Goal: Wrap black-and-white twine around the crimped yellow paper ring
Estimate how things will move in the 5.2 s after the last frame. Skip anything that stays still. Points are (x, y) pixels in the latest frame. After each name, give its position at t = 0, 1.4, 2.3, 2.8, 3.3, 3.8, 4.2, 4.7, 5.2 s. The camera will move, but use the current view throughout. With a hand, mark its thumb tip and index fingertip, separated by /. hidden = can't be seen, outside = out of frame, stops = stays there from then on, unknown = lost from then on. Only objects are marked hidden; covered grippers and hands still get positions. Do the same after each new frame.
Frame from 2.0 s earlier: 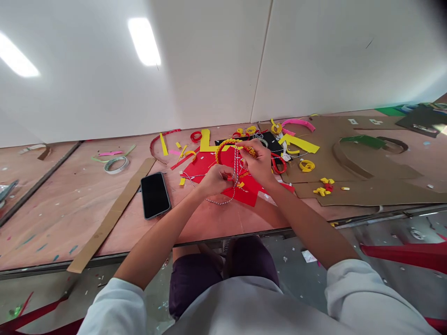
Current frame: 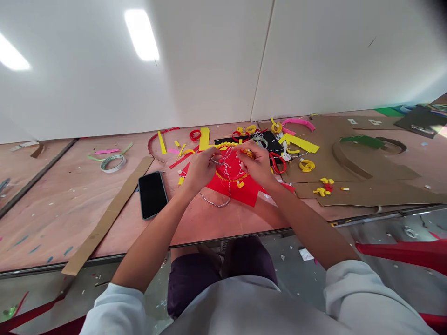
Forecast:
crimped yellow paper ring: (230, 161) (230, 162) (230, 165) (230, 166) (230, 165) (229, 167) (229, 169) (229, 171) (230, 167)
left hand: (210, 162)/(220, 159) (205, 175)/(214, 172) (211, 170)/(215, 171) (212, 169)/(215, 157) (212, 165)/(222, 155) (216, 166)/(225, 158) (218, 164)/(228, 162) (219, 164)/(223, 166) (225, 160)/(224, 162)
right hand: (237, 151)/(233, 152) (236, 152)/(231, 153) (236, 155)/(231, 153) (236, 155)/(231, 154) (236, 156)/(231, 154) (239, 164)/(229, 158) (228, 163)/(228, 164) (225, 166)/(226, 162) (232, 156)/(227, 156)

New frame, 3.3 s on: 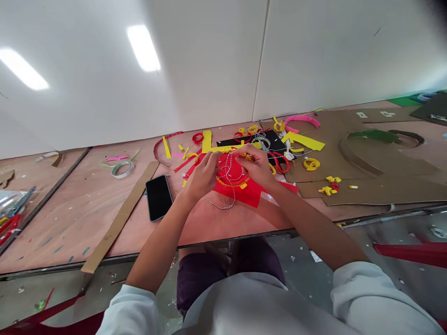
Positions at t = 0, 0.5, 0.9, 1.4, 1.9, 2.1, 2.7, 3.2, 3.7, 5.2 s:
crimped yellow paper ring: (231, 167) (230, 169) (230, 171) (230, 172) (231, 169) (232, 167) (231, 167) (222, 174) (222, 170) (202, 169)
black-and-white twine: (228, 175) (228, 177) (227, 180) (227, 183) (224, 176) (227, 177) (226, 174) (223, 176) (220, 171) (233, 169)
left hand: (214, 167)/(223, 157) (217, 168)/(225, 160) (219, 167)/(228, 165) (221, 166)/(224, 168) (224, 164)/(224, 165) (231, 177)/(235, 178) (216, 153)/(211, 160) (220, 157)/(213, 165) (212, 152)/(203, 162) (165, 143)/(171, 151)
right hand: (236, 157)/(231, 156) (240, 166)/(230, 160) (228, 165)/(229, 166) (225, 168)/(227, 164) (233, 158)/(228, 158) (235, 156)/(229, 156) (236, 161)/(231, 155) (230, 164)/(224, 160) (216, 177)/(224, 174) (250, 158)/(252, 163)

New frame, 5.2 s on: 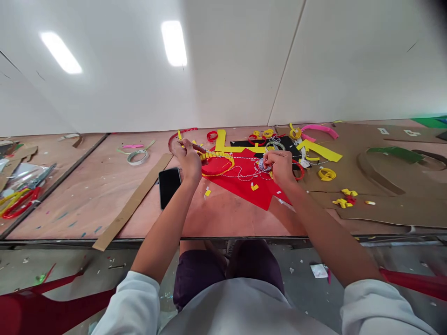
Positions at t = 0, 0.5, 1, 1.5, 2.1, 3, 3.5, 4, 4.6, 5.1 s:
crimped yellow paper ring: (217, 165) (217, 166) (233, 167) (235, 171) (233, 171) (233, 170) (230, 171) (226, 170) (224, 167) (220, 164)
black-and-white twine: (248, 167) (241, 172) (238, 169) (249, 165) (249, 166) (252, 166) (249, 165) (243, 169) (230, 172) (229, 172)
left hand: (185, 134)/(189, 143) (184, 134)/(187, 144) (228, 154)/(226, 156) (240, 165)/(233, 159) (237, 165)/(232, 160) (229, 162)/(227, 163) (225, 161)/(225, 161) (223, 159)/(223, 161) (217, 156)/(218, 158) (211, 153)/(214, 151)
right hand: (266, 160)/(268, 164) (253, 175)/(252, 173) (231, 164)/(230, 164) (248, 143)/(250, 152) (259, 140)/(255, 146) (269, 139)/(265, 145) (261, 148)/(263, 150) (252, 159)/(254, 157) (240, 179)/(236, 179) (234, 184)/(237, 175)

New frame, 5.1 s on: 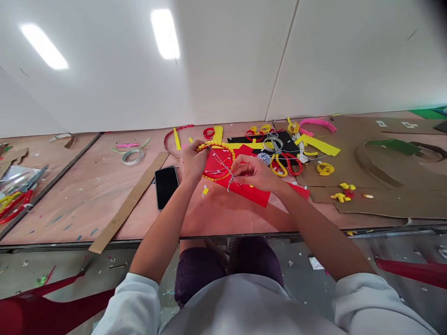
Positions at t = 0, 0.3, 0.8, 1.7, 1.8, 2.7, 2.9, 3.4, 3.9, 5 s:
crimped yellow paper ring: (217, 161) (217, 161) (217, 163) (225, 170) (227, 171) (235, 167) (235, 168) (238, 173) (239, 172) (239, 168)
black-and-white twine: (226, 169) (226, 170) (229, 169) (233, 175) (237, 176) (251, 166) (250, 165) (241, 169) stops
left hand: (207, 150)/(210, 148) (206, 150)/(209, 147) (209, 151)/(210, 150) (218, 162)/(221, 155) (219, 163)/(223, 157) (232, 169)/(230, 167) (234, 170)/(226, 172) (229, 170)/(229, 156) (229, 161)/(236, 160) (229, 158)/(232, 162)
right hand: (231, 182)/(235, 172) (233, 183)/(233, 174) (237, 177)/(237, 170) (240, 182)/(239, 180) (248, 172)/(247, 171) (264, 138)/(266, 137) (257, 142)/(259, 140) (241, 156)/(248, 137) (244, 150)/(252, 140) (244, 149)/(250, 142)

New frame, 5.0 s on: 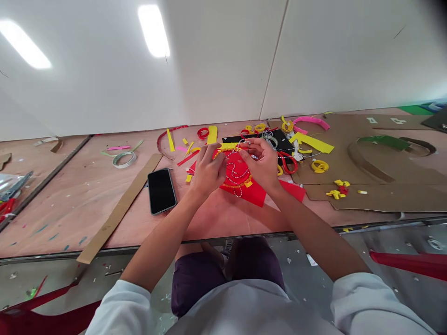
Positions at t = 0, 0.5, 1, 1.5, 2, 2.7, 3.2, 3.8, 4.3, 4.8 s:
crimped yellow paper ring: (235, 168) (232, 174) (231, 175) (230, 173) (225, 169) (224, 167) (228, 166) (224, 167) (230, 166) (232, 168)
black-and-white twine: (236, 169) (233, 170) (238, 167) (240, 167) (230, 171) (225, 168) (227, 172) (227, 169) (230, 172) (232, 171)
left hand: (224, 159)/(227, 163) (221, 154)/(219, 162) (221, 155)/(216, 163) (221, 162)/(218, 159) (221, 154)/(219, 158) (215, 158)/(211, 160) (223, 162)/(220, 162) (220, 157)/(218, 155) (226, 161)/(226, 161) (227, 163)/(229, 162)
right hand: (239, 150)/(244, 142) (238, 152)/(242, 146) (251, 141)/(254, 141) (253, 139)/(256, 140) (242, 160)/(236, 162) (234, 162)/(236, 161) (226, 163)/(231, 152) (240, 164)/(237, 163) (236, 160)/(234, 161) (239, 162)/(239, 164)

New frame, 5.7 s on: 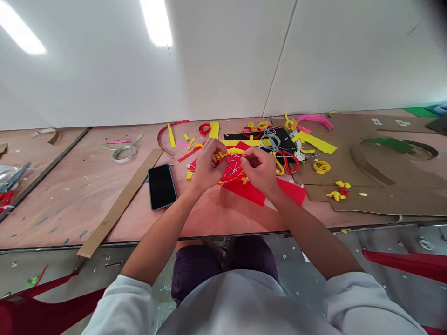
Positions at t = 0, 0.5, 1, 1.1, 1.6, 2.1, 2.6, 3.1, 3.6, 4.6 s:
black-and-white twine: (235, 168) (231, 169) (228, 168) (228, 169) (226, 167) (229, 166) (236, 167) (227, 172) stops
left hand: (223, 159)/(224, 156) (221, 156)/(218, 152) (217, 153)/(212, 149) (217, 152)/(211, 149) (216, 153)/(213, 148) (225, 155)/(220, 152) (219, 154)/(215, 150) (220, 155)/(217, 151) (224, 155)/(219, 152) (228, 158)/(228, 151)
right hand: (241, 161)/(244, 165) (242, 163)/(246, 164) (241, 167)/(245, 169) (242, 167)/(246, 169) (236, 165)/(237, 165) (225, 164)/(229, 171) (249, 163)/(248, 174) (231, 161)/(232, 159) (236, 159)/(238, 163) (234, 160)/(236, 165)

